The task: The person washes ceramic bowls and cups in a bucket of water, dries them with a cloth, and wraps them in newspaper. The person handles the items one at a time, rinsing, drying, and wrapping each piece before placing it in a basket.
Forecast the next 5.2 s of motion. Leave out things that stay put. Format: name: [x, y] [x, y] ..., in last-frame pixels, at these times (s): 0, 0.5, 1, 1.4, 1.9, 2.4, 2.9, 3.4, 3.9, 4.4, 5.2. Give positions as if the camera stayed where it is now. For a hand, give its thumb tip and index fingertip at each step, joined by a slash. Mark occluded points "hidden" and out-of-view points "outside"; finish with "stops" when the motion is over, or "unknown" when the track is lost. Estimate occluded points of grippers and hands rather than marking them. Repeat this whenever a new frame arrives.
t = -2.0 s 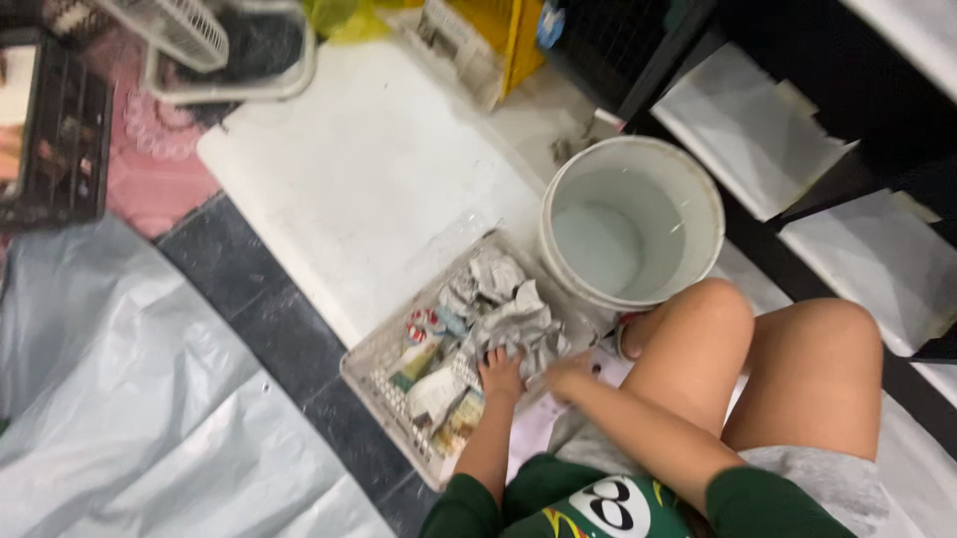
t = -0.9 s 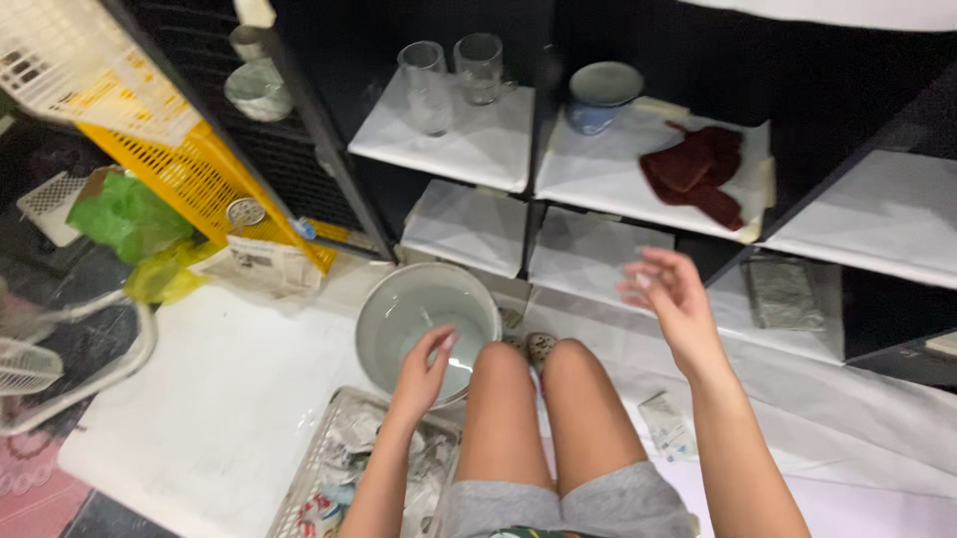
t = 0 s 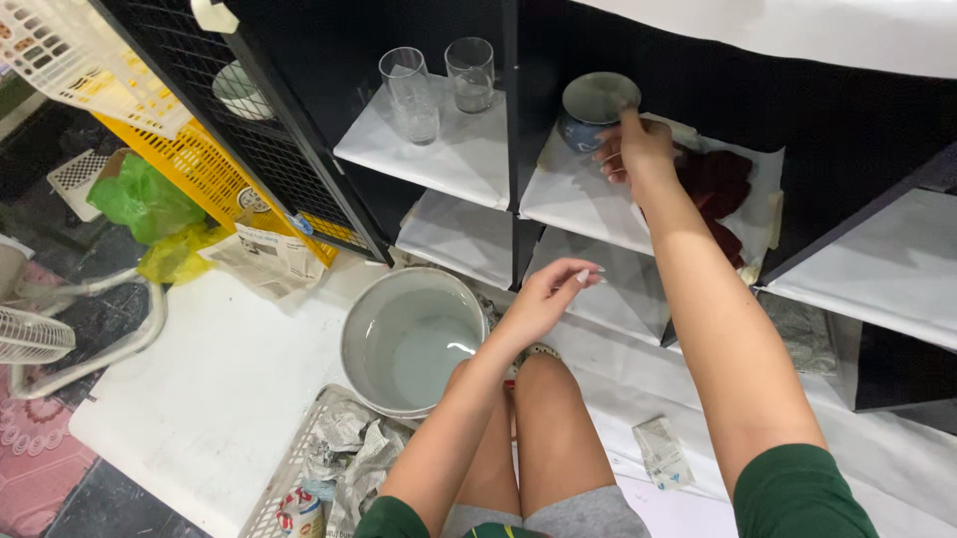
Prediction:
small blue-and-white ceramic bowl: [601, 100] [594, 178] [510, 339] [425, 324] [412, 352] [420, 333] [414, 325] [413, 363] [419, 317] [418, 321] [391, 352]
left hand: [582, 275]/[596, 267] [529, 240]/[540, 213] [500, 325]/[510, 321] [422, 327]/[406, 320] [411, 351]/[415, 347] [401, 333]/[407, 332] [396, 332]/[418, 319] [428, 362]/[424, 364] [427, 339]/[419, 309] [409, 330]/[408, 318] [379, 356]/[372, 351]
right hand: [627, 112]/[608, 137] [625, 211]/[611, 232] [536, 341]/[524, 350] [474, 318]/[477, 307] [461, 317]/[459, 324] [436, 329]/[443, 329] [441, 323]/[425, 313] [445, 352]/[436, 342] [435, 327]/[434, 329] [434, 331]/[426, 315] [484, 313]/[473, 277]

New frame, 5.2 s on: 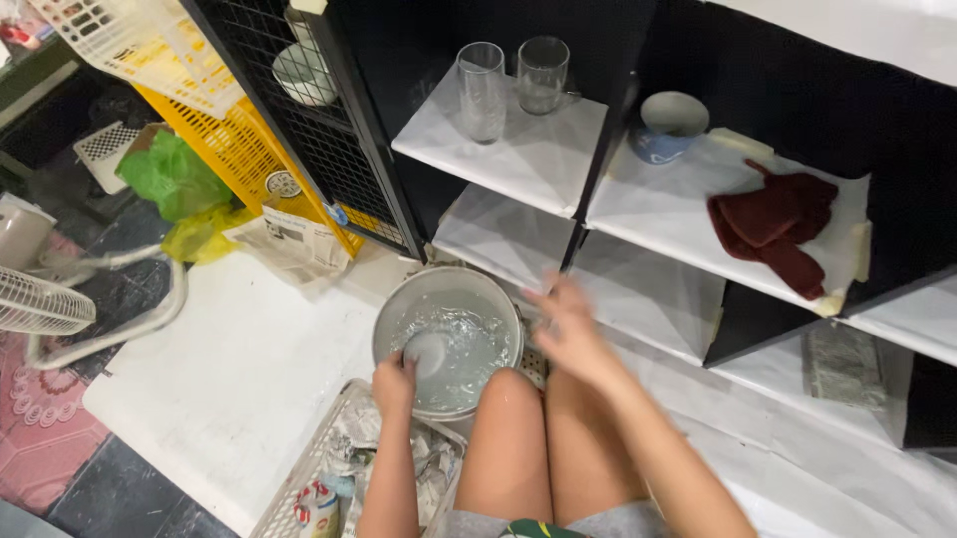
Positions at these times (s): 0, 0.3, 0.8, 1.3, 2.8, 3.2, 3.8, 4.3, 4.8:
small blue-and-white ceramic bowl: [425, 354] [432, 322] [545, 330] [641, 319] [752, 299] [858, 257] [733, 362] [694, 376] [681, 392]
dark red cloth: [775, 223] [775, 223] [773, 219] [774, 182] [713, 242] [723, 307] [699, 341] [658, 359] [672, 370]
left hand: [412, 357]/[404, 352] [425, 331]/[424, 333] [519, 319]/[524, 307] [610, 308]/[621, 300] [724, 292]/[712, 267] [750, 251]/[748, 242] [678, 307]/[745, 304] [681, 343]/[681, 306] [655, 333]/[717, 341]
right hand: [536, 326]/[528, 288] [752, 248]/[770, 211] [821, 196]/[837, 194] [928, 119]/[926, 146] [769, 307]/[766, 282] [898, 236]/[875, 210] [725, 410]/[743, 343] [714, 385]/[702, 350] [692, 366]/[689, 349]

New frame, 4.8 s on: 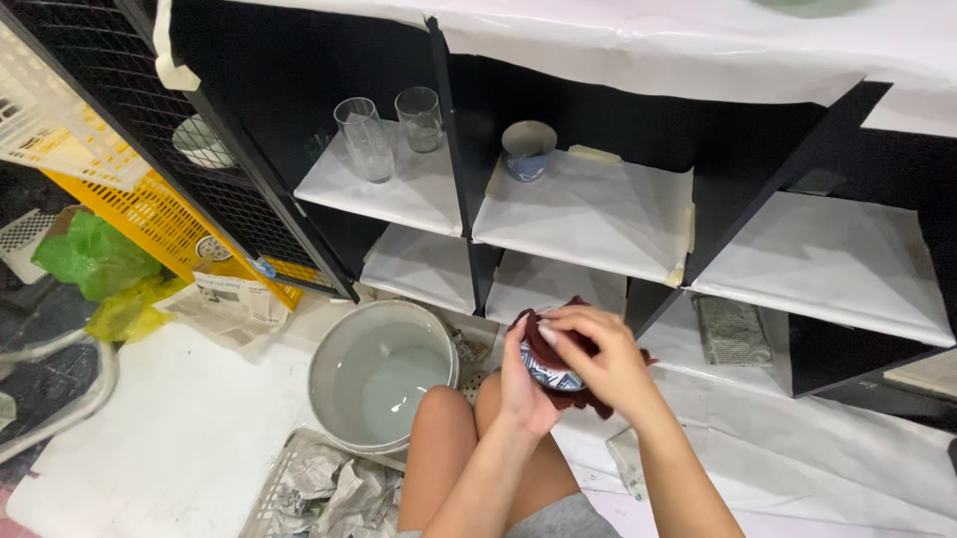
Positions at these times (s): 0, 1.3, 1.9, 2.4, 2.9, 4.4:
small blue-and-white ceramic bowl: [552, 363] [658, 357] [554, 371] [503, 388] [503, 399] [460, 458]
dark red cloth: [571, 351] [654, 183] [631, 215] stops
newspaper sheet: [734, 330] [734, 330] [734, 330] [734, 330] [725, 324] [514, 444]
left hand: [523, 316]/[574, 314] [666, 187]/[650, 139] [522, 345]/[541, 341] [476, 371]/[495, 366] [479, 380]/[495, 376] [444, 440]/[462, 424]
right hand: [554, 338]/[550, 325] [697, 363]/[676, 365] [591, 370]/[592, 354] [691, 359]/[726, 339] [708, 339]/[717, 342] [569, 424]/[563, 405]

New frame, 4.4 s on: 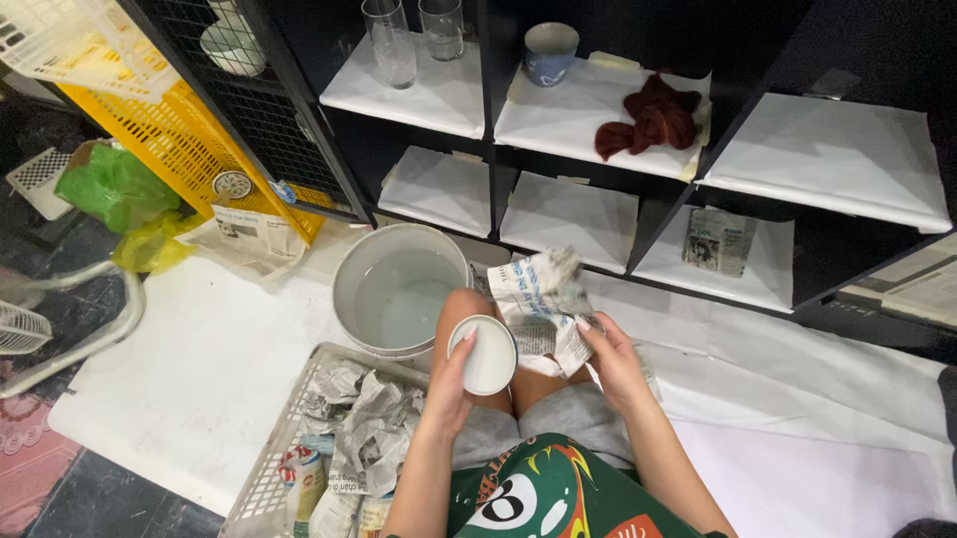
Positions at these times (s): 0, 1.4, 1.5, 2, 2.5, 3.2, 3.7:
small blue-and-white ceramic bowl: [483, 356] [491, 355] [490, 357] [506, 374] [512, 349] [567, 348] [551, 358]
newspaper sheet: [541, 309] [534, 363] [531, 352] [540, 338] [581, 337] [549, 366] [535, 370]
left hand: [469, 336]/[485, 328] [480, 341]/[491, 335] [479, 342]/[492, 339] [499, 353]/[512, 360] [479, 330]/[491, 333] [549, 335]/[542, 322] [500, 334]/[468, 310]
right hand: [586, 330]/[580, 316] [554, 352]/[548, 343] [562, 345]/[554, 341] [582, 333]/[567, 340] [638, 336]/[610, 321] [609, 344]/[597, 331] [574, 363]/[565, 342]

